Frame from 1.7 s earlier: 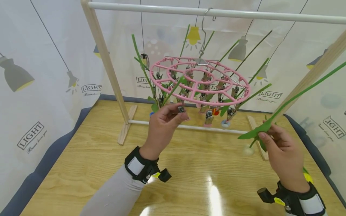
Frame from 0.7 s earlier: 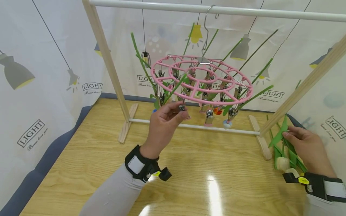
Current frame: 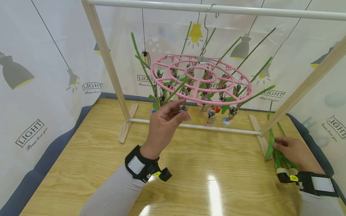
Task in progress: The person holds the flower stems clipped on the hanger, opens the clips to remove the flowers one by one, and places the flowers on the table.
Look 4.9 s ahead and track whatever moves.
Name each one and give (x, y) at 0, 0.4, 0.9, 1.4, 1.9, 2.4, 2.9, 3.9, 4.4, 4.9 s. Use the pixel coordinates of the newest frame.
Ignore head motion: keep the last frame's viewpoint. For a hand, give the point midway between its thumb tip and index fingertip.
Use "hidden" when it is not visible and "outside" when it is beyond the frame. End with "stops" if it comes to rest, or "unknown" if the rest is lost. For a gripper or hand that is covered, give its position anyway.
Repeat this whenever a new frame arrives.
white tulip: (271, 138) (268, 145) (269, 147) (270, 148) (271, 150) stops
pink tulip: (169, 97) (169, 97) (169, 97) (169, 97) (169, 97) (184, 116) (186, 120) (190, 122) stops
left hand: (186, 109) (187, 108) (190, 111) (190, 116) (172, 111) (171, 108) (173, 110) (188, 111) (188, 115) (187, 115)
right hand: (267, 139) (264, 143) (265, 143) (248, 142) (194, 137) (175, 125) (176, 125) (179, 128) stops

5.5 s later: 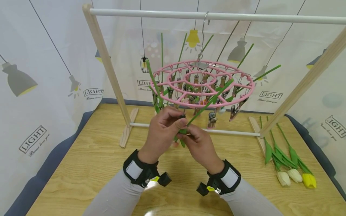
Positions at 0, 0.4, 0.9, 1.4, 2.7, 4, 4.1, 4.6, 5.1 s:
pink tulip: (188, 125) (190, 130) (202, 136) (238, 132) (262, 136) (260, 144) stops
left hand: (184, 119) (185, 115) (184, 113) (184, 112) (184, 113) (186, 113) (187, 114) (188, 118) (166, 111)
right hand: (178, 132) (182, 134) (194, 143) (228, 135) (258, 137) (257, 143) (258, 142) (226, 140) (183, 135)

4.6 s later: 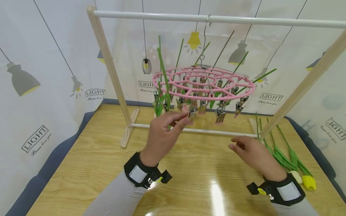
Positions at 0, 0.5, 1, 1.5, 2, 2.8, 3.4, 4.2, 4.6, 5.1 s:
blue rose: (168, 101) (168, 101) (175, 112) (177, 114) (177, 113) (179, 114) (179, 115) (182, 116) (185, 120) (204, 127)
left hand: (189, 118) (167, 111) (166, 105) (168, 106) (174, 106) (175, 110) (176, 112) (175, 112) (175, 109) (175, 108)
right hand: (226, 141) (184, 135) (169, 123) (171, 125) (173, 126) (174, 127) (175, 127) (181, 127) (186, 133) (199, 142)

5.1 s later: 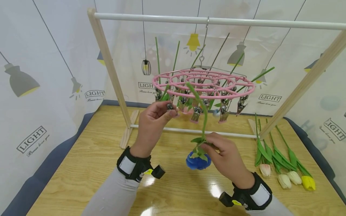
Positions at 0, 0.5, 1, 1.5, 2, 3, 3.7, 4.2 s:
blue rose: (204, 127) (248, 119) (272, 114) (262, 124) (256, 135) (251, 144) (249, 142) (249, 142)
pale pink tulip: (164, 95) (164, 95) (164, 95) (164, 95) (164, 95) (164, 95) (164, 95) (172, 112)
left hand: (175, 109) (175, 109) (175, 108) (175, 109) (177, 110) (183, 112) (159, 100) (169, 103)
right hand: (199, 142) (235, 133) (259, 127) (254, 135) (254, 146) (251, 148) (194, 136) (170, 121)

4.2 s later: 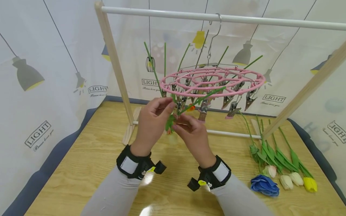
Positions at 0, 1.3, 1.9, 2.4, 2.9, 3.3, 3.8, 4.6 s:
pale pink tulip: (181, 113) (187, 122) (193, 125) (194, 123) (193, 126) (197, 131) (207, 136) (265, 121)
left hand: (174, 103) (186, 111) (190, 117) (188, 116) (188, 116) (186, 114) stops
right hand: (175, 120) (175, 127) (180, 131) (180, 131) (182, 131) (186, 135) (193, 137) (250, 125)

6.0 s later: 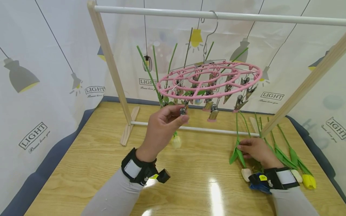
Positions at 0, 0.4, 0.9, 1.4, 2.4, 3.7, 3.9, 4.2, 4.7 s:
yellow tulip: (162, 104) (162, 104) (162, 104) (162, 104) (176, 118) (179, 121) stops
left hand: (186, 113) (187, 112) (190, 115) (178, 114) (167, 105) (183, 112) (182, 112) (184, 128) (185, 133)
right hand: (235, 142) (236, 142) (223, 137) (191, 133) (179, 128) (183, 114) stops

